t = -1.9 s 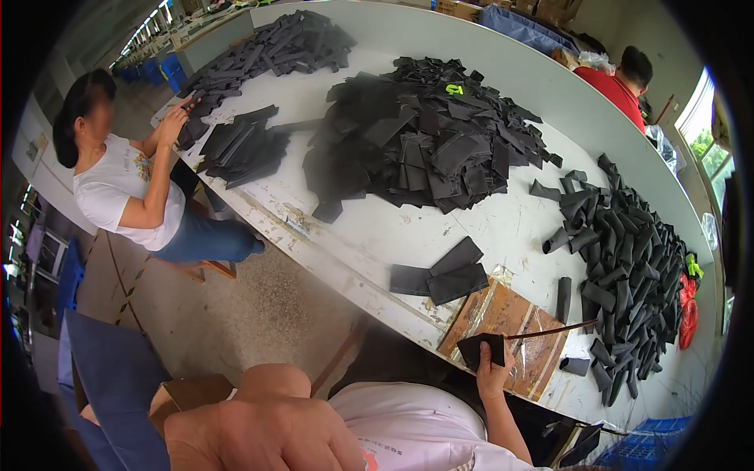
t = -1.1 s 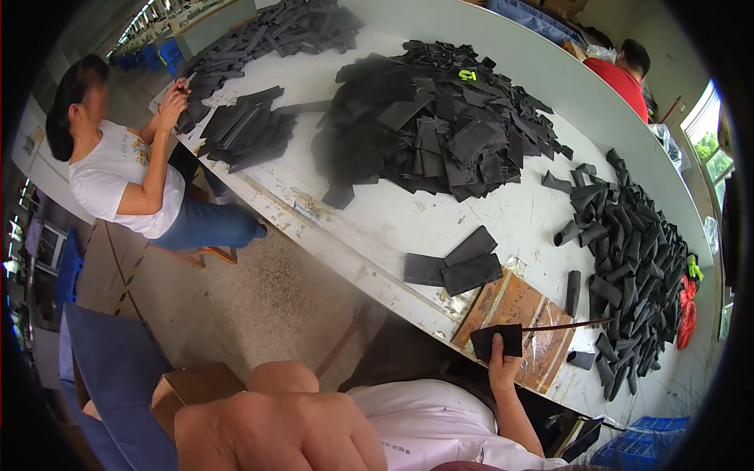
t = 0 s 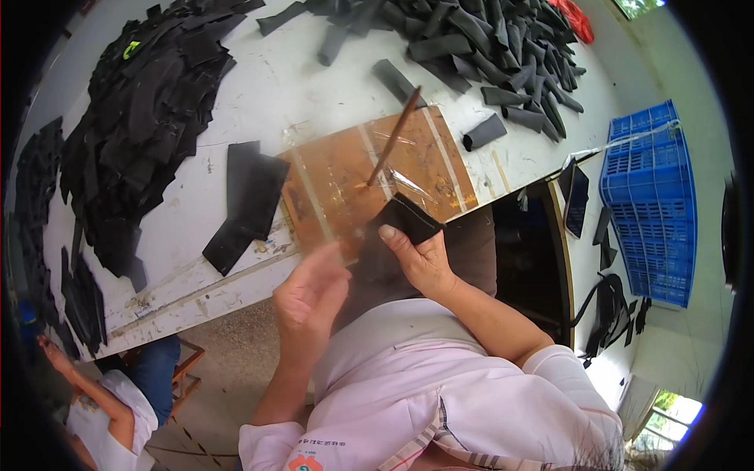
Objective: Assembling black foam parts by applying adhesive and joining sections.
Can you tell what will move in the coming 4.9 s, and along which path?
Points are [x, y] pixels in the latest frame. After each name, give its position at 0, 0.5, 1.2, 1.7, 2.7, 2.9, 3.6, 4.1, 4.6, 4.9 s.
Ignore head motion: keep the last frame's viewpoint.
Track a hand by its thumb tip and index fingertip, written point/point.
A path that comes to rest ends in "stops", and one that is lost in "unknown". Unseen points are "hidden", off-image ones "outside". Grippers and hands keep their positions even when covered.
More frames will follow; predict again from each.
black fabric sleeve piece: [404, 223] [425, 213] [388, 247] [366, 254] [373, 229] [384, 242] [393, 227] [430, 281] [392, 120] [365, 106]
left hand: [343, 280]/[330, 242] [387, 266]/[377, 251] [362, 272]/[361, 272] [375, 266]/[369, 262] [352, 247]/[346, 242] [374, 257]/[362, 237] [384, 239]/[376, 231] [427, 287]/[414, 256] [340, 94]/[374, 76] [322, 93]/[339, 72]
right hand: [378, 231]/[385, 234] [414, 215]/[404, 230] [397, 226]/[394, 240] [383, 269]/[382, 250] [377, 244]/[386, 255] [391, 236]/[397, 248] [395, 241]/[408, 226] [443, 260]/[440, 256] [420, 92]/[427, 124] [395, 78]/[396, 116]

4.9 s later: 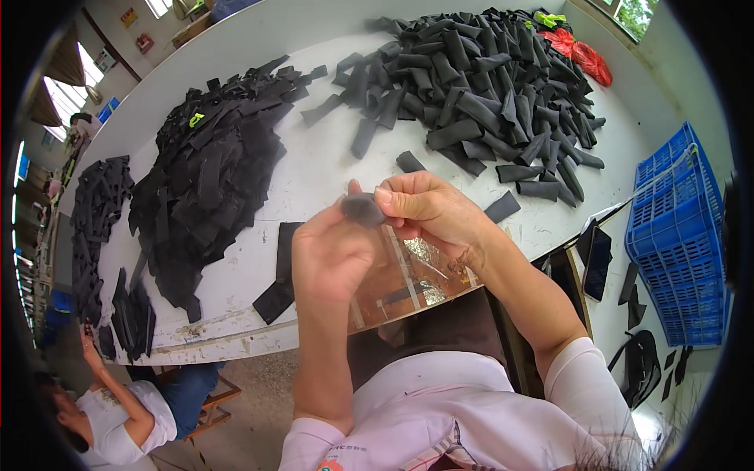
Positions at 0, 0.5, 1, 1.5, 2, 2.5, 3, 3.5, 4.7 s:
black fabric sleeve piece: [363, 210] [379, 227] [345, 209] [348, 226] [378, 223] [360, 232] [380, 230] [384, 228] [371, 238]
left hand: [335, 198]/[346, 182] [361, 239]/[377, 225] [320, 220]/[320, 201] [328, 238]/[316, 247] [361, 226]/[365, 211] [344, 241]/[348, 241] [368, 238]/[357, 242] [360, 226]/[362, 213] [358, 232]/[352, 239]
right hand: [378, 190]/[385, 216] [387, 201]/[391, 223] [357, 190]/[374, 216] [360, 203]/[372, 219] [382, 210]/[388, 227] [381, 251]/[398, 235] [390, 248]/[401, 238] [392, 244]/[396, 232] [402, 243]/[408, 234]

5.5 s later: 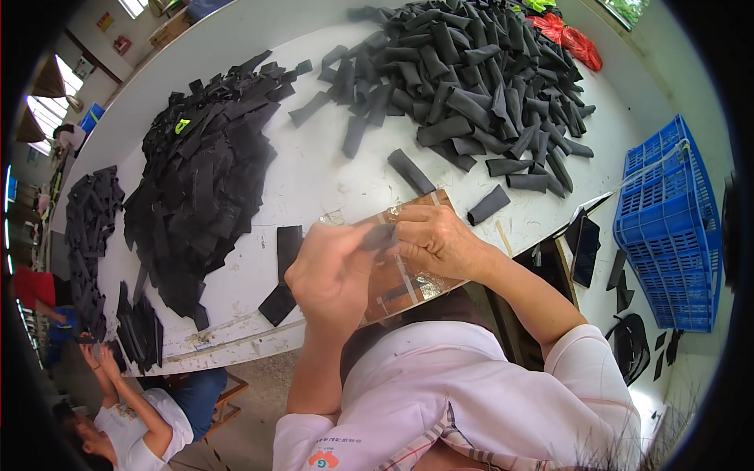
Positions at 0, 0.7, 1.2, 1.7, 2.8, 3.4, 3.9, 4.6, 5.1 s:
black fabric sleeve piece: [378, 238] [380, 248] [381, 248] [374, 251] [390, 243] [367, 253] [381, 248] [425, 231] [473, 82]
left hand: [376, 237]/[368, 229] [379, 253]/[377, 249] [377, 249]/[372, 254] [377, 255]/[368, 237] [400, 243]/[393, 245] [322, 260]/[339, 251] [372, 252]/[364, 238] [397, 247]/[394, 237] [284, 239]/[264, 237]
right hand: [391, 256]/[394, 245] [388, 259]/[402, 253] [390, 264]/[409, 255] [392, 261]/[408, 252] [390, 262]/[394, 253] [388, 264]/[402, 253] [388, 265]/[398, 250] [407, 250]/[420, 250] [479, 100]/[443, 112]

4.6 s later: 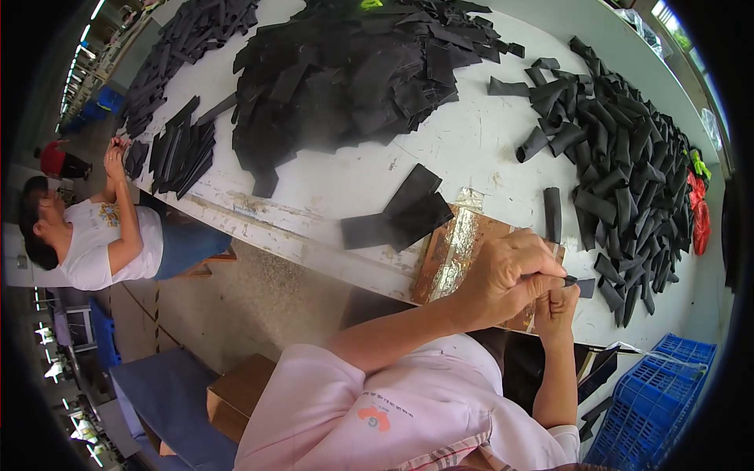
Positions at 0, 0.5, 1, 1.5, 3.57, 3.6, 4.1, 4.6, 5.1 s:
black fabric sleeve piece: [568, 281] [668, 216] hidden hidden hidden hidden hidden hidden hidden
black fabric sleeve piece: [413, 190] [423, 180] [401, 146] [481, 287] [458, 308] [457, 308] [432, 324] [412, 327] [409, 326]
left hand: [557, 282]/[562, 273] [413, 178]/[397, 161] [381, 145]/[376, 142] [457, 280]/[469, 266] [440, 314]/[439, 314] [440, 314]/[438, 314] [429, 326]/[426, 329] [408, 324]/[407, 326] [402, 327]/[404, 322]
right hand: [531, 280]/[534, 286] [661, 229]/[637, 213] [529, 296]/[509, 301] [468, 310]/[463, 296] [462, 325]/[462, 314] [461, 326]/[461, 314] [444, 333]/[446, 326] [423, 345]/[422, 336] [425, 337]/[428, 331]

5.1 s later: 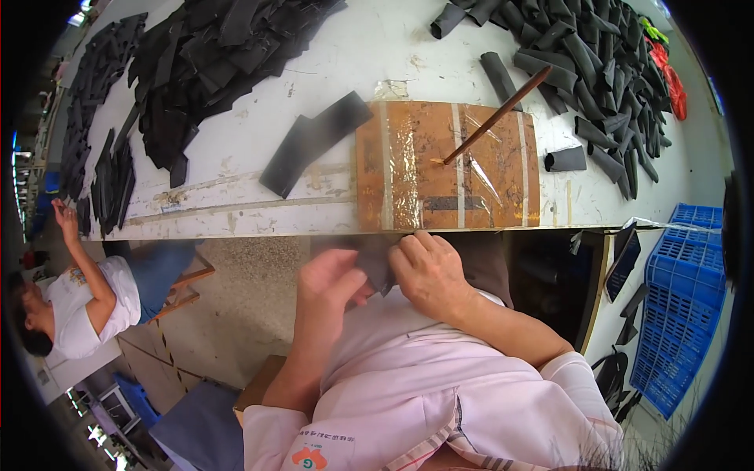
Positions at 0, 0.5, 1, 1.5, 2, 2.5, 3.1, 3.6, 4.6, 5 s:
black fabric sleeve piece: [377, 264] [360, 256] [378, 230] [361, 197] [386, 191] [422, 254] [452, 211] [513, 238] [451, 106] [470, 119]
left hand: [361, 265]/[364, 259] [335, 273]/[327, 268] [389, 256]/[382, 250] [374, 244]/[358, 227] [366, 225]/[365, 207] [412, 283]/[430, 206] [437, 211]/[433, 188] [476, 217]/[538, 156] [426, 89]/[460, 60] [469, 101]/[457, 78]
right hand: [400, 270]/[400, 262] [396, 309]/[400, 260] [397, 273]/[396, 246] [399, 237]/[398, 225] [403, 233]/[406, 243] [440, 234]/[437, 236] [471, 189]/[474, 203] [534, 176]/[519, 195] [483, 93]/[478, 123] [473, 107]/[461, 133]

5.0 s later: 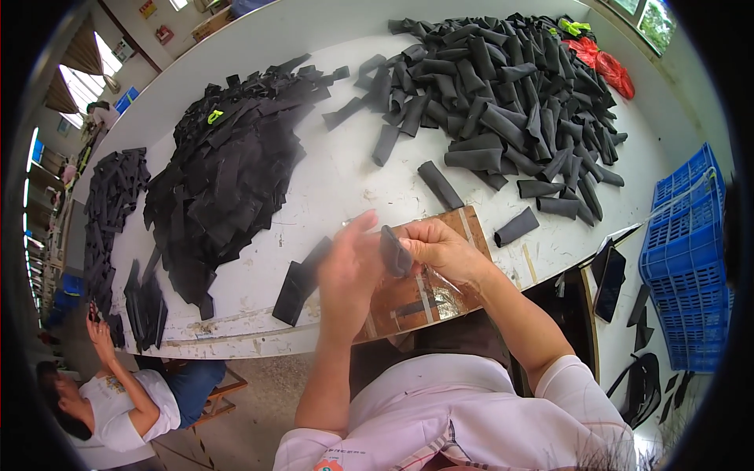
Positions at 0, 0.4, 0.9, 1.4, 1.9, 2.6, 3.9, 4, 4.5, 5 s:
black fabric sleeve piece: [395, 252] [355, 251] [408, 243] [404, 252] [382, 255] hidden hidden hidden hidden hidden
black fabric sleeve piece: [316, 261] [316, 261] [316, 261] [316, 261] [314, 259] [313, 256] [381, 300] [379, 302] [368, 282] [353, 282]
left hand: [383, 247]/[376, 224] [347, 268]/[348, 263] [422, 256]/[415, 251] [373, 246]/[385, 235] [341, 246]/[353, 240] [273, 280]/[266, 278] [347, 315]/[350, 313] [349, 314]/[353, 313] [353, 325]/[349, 319] [363, 326]/[348, 317]
right hand: [396, 240]/[397, 259] [395, 274]/[407, 249] [403, 270]/[412, 260] [398, 271]/[414, 258] [391, 276]/[409, 267] [368, 306]/[376, 311] [381, 309]/[377, 302] [386, 309]/[379, 303] [369, 350]/[375, 313] [383, 316]/[376, 308]

